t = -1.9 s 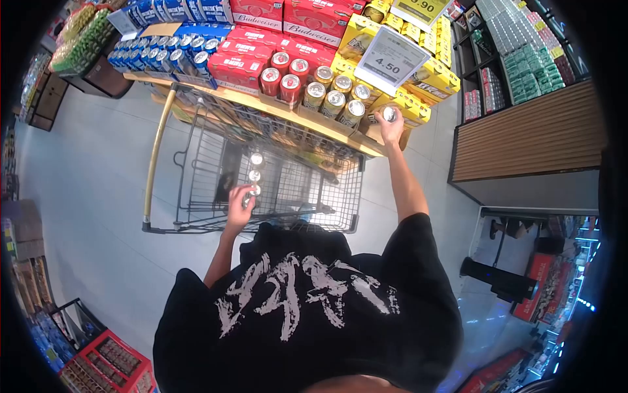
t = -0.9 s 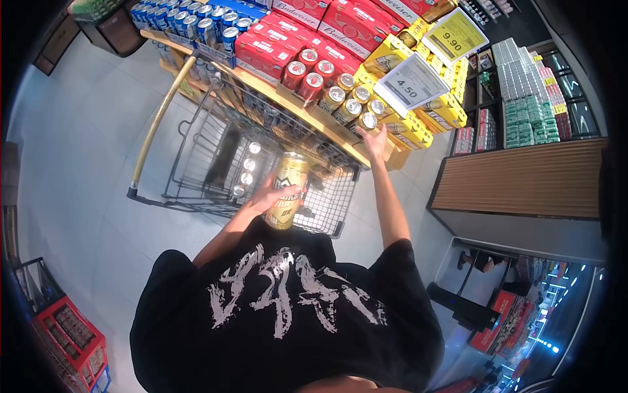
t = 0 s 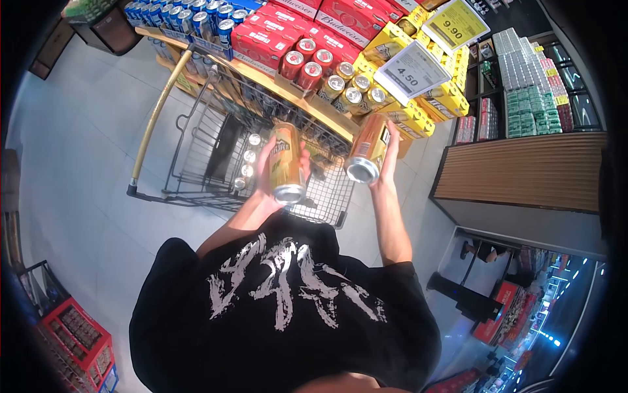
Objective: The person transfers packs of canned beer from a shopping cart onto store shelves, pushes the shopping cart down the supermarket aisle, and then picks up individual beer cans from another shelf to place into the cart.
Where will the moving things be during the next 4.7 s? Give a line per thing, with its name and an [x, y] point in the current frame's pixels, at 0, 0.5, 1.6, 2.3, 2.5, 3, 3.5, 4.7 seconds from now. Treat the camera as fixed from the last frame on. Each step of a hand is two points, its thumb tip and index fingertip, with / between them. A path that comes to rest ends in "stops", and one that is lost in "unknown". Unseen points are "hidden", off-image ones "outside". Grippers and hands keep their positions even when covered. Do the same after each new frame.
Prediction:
gold beer can: [286, 162] [300, 159] [256, 186] [252, 185] [250, 185] [251, 188] [251, 187] [252, 180]
gold beer can: [369, 148] [351, 164] [320, 178] [274, 178] [267, 177] [256, 177] [257, 175] [264, 154]
left hand: [273, 136]/[302, 144] [288, 129]/[307, 141] [261, 193]/[254, 174] [252, 190]/[254, 175] [253, 190]/[251, 177] [251, 194]/[249, 183] [252, 192]/[249, 182] [148, 140]/[145, 138]
right hand: [388, 124]/[367, 124] [368, 137]/[343, 143] [313, 184]/[327, 169] [275, 185]/[279, 169] [268, 185]/[271, 169] [256, 187]/[254, 173] [258, 187]/[265, 175] [267, 159]/[277, 156]

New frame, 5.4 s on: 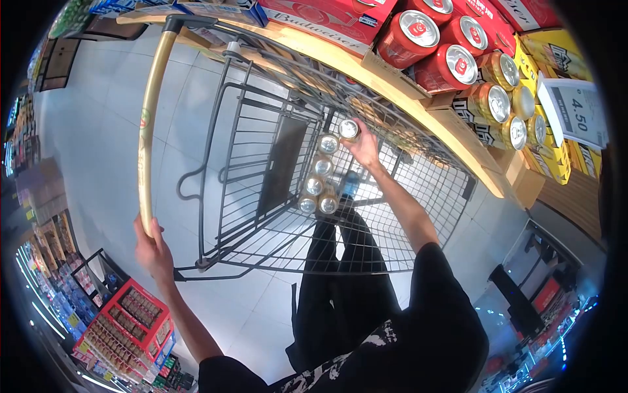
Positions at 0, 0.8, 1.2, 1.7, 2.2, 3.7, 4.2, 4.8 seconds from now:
gold beer can: [347, 131] [333, 124] stops
gold beer can: [535, 131] [535, 131] [535, 131] [535, 131] [543, 144] [389, 360] [401, 283] [343, 194]
left hand: [153, 221]/[144, 212] [153, 220]/[145, 213] [152, 222]/[146, 213] [152, 220]/[149, 209] [151, 218]/[143, 205] [351, 367]/[385, 320] [355, 251]/[360, 226] [327, 225]/[327, 200]
right hand: [344, 140]/[356, 119] [346, 137]/[341, 108] [369, 197]/[375, 179] [531, 170]/[556, 163] [537, 141]/[552, 141] [424, 364]/[454, 323] [382, 283]/[413, 253] [336, 201]/[350, 178]

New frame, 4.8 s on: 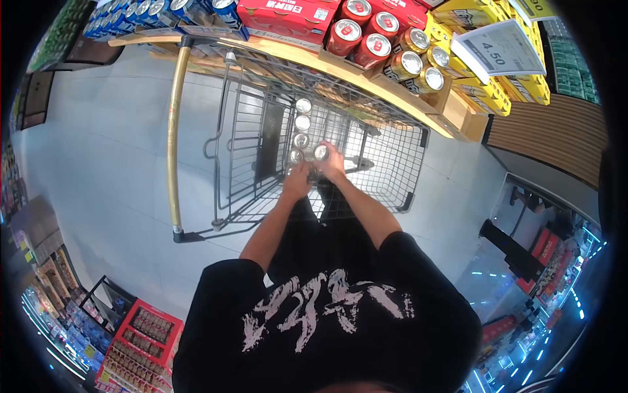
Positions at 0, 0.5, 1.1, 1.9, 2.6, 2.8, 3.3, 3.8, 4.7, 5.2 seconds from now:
gold beer can: [426, 81] [426, 81] [426, 81] [429, 82] [478, 164] [476, 202] [449, 205] [432, 197] [387, 186] [360, 144]
gold beer can: [403, 67] [403, 67] [403, 67] [403, 67] [408, 68] [424, 76] [424, 154] [374, 169] [325, 129] [318, 141]
left hand: [312, 182]/[308, 162] [310, 184]/[304, 164] [307, 166]/[308, 151] [309, 159]/[310, 132] [416, 88]/[409, 55] [437, 95]/[436, 63] [437, 123]/[454, 143] [378, 142]/[391, 159] [334, 141]/[326, 119] [320, 145]/[325, 130]
right hand: [315, 161]/[323, 142] [308, 159]/[314, 141] [307, 160]/[318, 142] [421, 87]/[454, 80] [487, 169]/[499, 156] [494, 206]/[492, 187] [486, 191]/[463, 180] [472, 184]/[445, 177] [381, 198]/[395, 178] [358, 149]/[369, 134]

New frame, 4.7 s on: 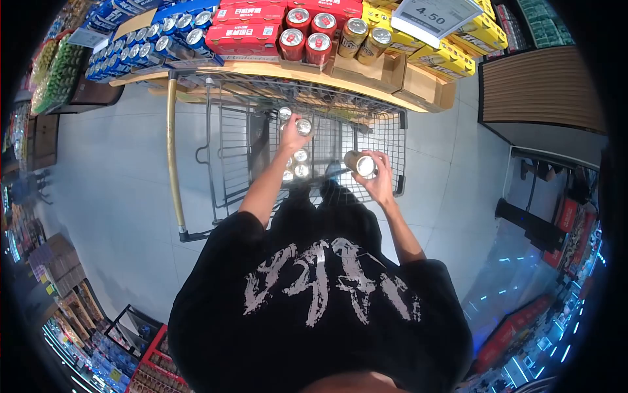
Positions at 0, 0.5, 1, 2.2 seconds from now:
gold beer can: [360, 164] [337, 137] [309, 123] [295, 120]
gold beer can: [301, 128] [303, 143] [298, 141] [294, 133]
left hand: [310, 136]/[300, 119] [305, 146]/[307, 131] [303, 146]/[300, 133] [294, 144]/[297, 131]
right hand: [356, 176]/[365, 154] [334, 140]/[342, 124] [301, 127]/[308, 112] [370, 45]/[396, 32]

